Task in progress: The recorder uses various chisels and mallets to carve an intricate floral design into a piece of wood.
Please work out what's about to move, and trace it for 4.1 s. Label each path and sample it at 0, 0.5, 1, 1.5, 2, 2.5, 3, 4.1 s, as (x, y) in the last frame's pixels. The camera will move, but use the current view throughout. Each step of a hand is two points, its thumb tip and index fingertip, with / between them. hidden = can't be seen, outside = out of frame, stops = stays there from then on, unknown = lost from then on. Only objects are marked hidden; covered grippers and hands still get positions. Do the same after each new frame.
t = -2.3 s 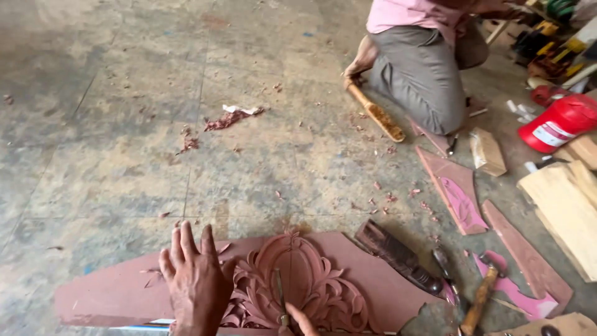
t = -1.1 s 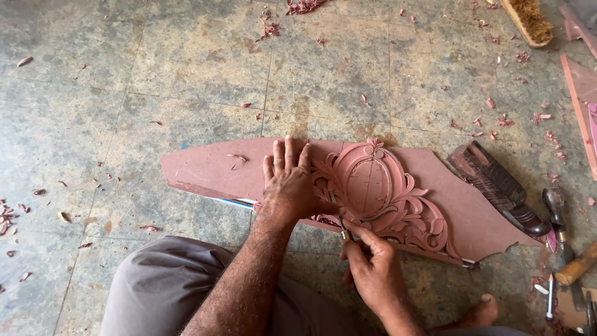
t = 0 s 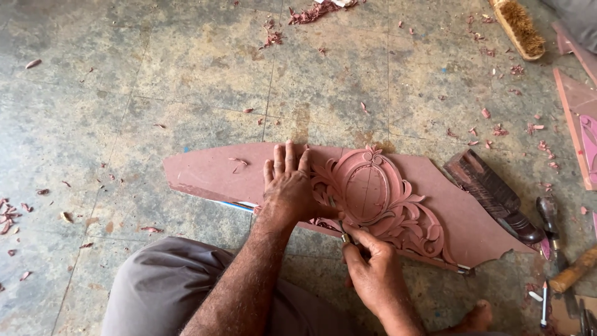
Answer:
narrow dark-handled chisel: (346, 238) (343, 236) (337, 236) (338, 234) (350, 240) (344, 242) (340, 237) (372, 244)
left hand: (339, 223)/(302, 148) (340, 219)/(300, 146) (339, 219)/(301, 146) (338, 213)/(300, 146) (319, 198)/(306, 205) (337, 229)/(331, 231) (335, 226)/(332, 232) (347, 248)/(340, 254)
right hand: (345, 244)/(344, 229) (341, 241)/(341, 220) (334, 242)/(337, 219) (334, 238)/(337, 219) (351, 254)/(352, 229) (343, 253)/(342, 227) (338, 247)/(340, 229) (372, 257)/(374, 233)

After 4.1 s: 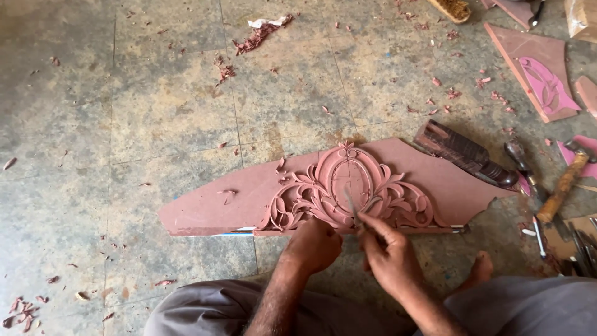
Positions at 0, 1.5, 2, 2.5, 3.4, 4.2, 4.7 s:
narrow dark-handled chisel: (358, 224) (333, 227) (331, 228) (325, 228) (402, 214) (413, 196) (405, 213)
left hand: (337, 236)/(333, 243) (325, 216)/(324, 222) (323, 215)/(322, 221) (315, 212)/(315, 217) (309, 209)/(318, 200) (277, 217)/(262, 199) (275, 194)/(259, 191)
right hand: (361, 236)/(357, 214) (331, 238)/(330, 219) (328, 235)/(326, 218) (320, 233)/(320, 215) (398, 221)/(395, 206) (413, 201)/(415, 186) (405, 219)/(409, 205)

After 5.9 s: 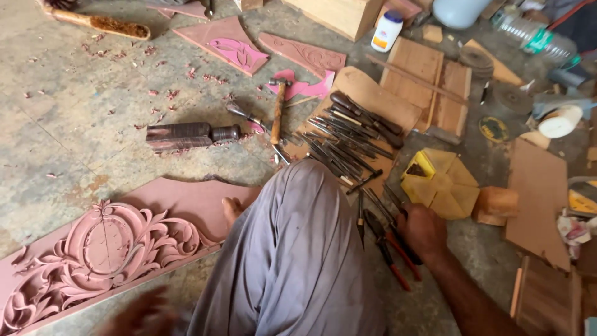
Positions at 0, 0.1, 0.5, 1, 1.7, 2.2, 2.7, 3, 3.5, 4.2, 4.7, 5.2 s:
narrow dark-handled chisel: (399, 207) (399, 206) (416, 218) hidden hidden hidden hidden hidden hidden hidden hidden hidden
flat chisel with black handle and brass ferrule: (361, 222) (361, 222) (366, 220) (278, 229) (95, 249) outside outside (23, 247) (30, 247) (38, 252) (51, 250) (66, 243)
right hand: (399, 215)/(402, 210) (398, 217)/(402, 215) (362, 233)/(368, 231) (391, 182)/(390, 168) (90, 236)/(92, 234) (63, 244)/(24, 227) (48, 222)/(52, 227) outside outside outside outside outside

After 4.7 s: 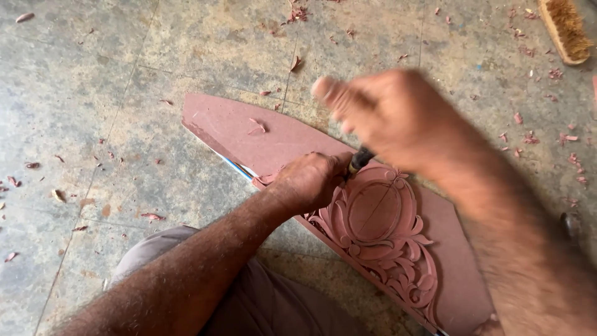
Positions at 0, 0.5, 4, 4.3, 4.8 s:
narrow dark-handled chisel: hidden hidden hidden (393, 254) (358, 257)
flat chisel with black handle and brass ferrule: (357, 162) (367, 170) hidden hidden hidden
left hand: (344, 180)/(351, 171) (345, 177)/(351, 175) (338, 268)/(317, 256) (340, 248)/(330, 251) (352, 231)/(348, 247)
right hand: (328, 95)/(353, 136) (335, 123)/(353, 148) unknown

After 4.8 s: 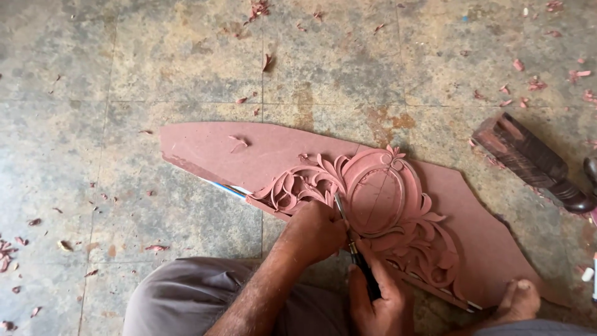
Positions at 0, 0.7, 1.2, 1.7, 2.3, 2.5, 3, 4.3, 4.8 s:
narrow dark-handled chisel: (354, 249) (350, 247) (350, 242) (348, 246) (347, 244) (346, 241) (346, 236) (349, 231) (361, 241)
left hand: (343, 224)/(342, 240) (342, 221)/(341, 238) (344, 212)/(342, 230) (341, 221)/(341, 235) (340, 217)/(339, 233) (341, 216)/(339, 233) (341, 212)/(336, 232) (341, 206)/(341, 224) (329, 198)/(328, 195)
right hand: (357, 269)/(360, 242) (356, 265)/(354, 235) (355, 257)/(353, 230) (352, 266)/(354, 238) (354, 262)/(352, 233) (352, 261)/(352, 232) (350, 254)/(352, 230) (355, 250)/(354, 224) unknown

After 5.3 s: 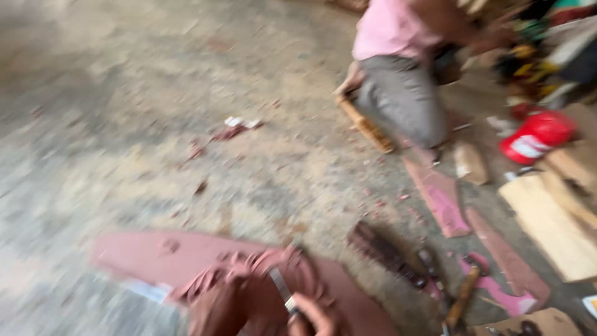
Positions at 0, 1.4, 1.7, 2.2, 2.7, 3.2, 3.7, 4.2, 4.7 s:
narrow dark-handled chisel: (291, 305) (280, 273) (278, 272) (284, 262) (278, 275) (219, 219) (207, 228) (202, 226) (211, 244)
left hand: (264, 255)/(264, 251) (267, 267)/(267, 279) (267, 268)/(263, 280) (242, 304)/(240, 255) (215, 260)/(221, 244) (228, 243)/(222, 236) (225, 235)/(215, 232) (222, 236)/(213, 235) (222, 237)/(211, 229)
right hand: (297, 311)/(304, 297) (289, 285)/(284, 268) (289, 282)/(283, 264) (290, 275)/(286, 256) (287, 288)/(280, 270) (206, 217)/(210, 202) (149, 222)/(172, 212) (96, 210)/(144, 203) (149, 225)/(162, 227)

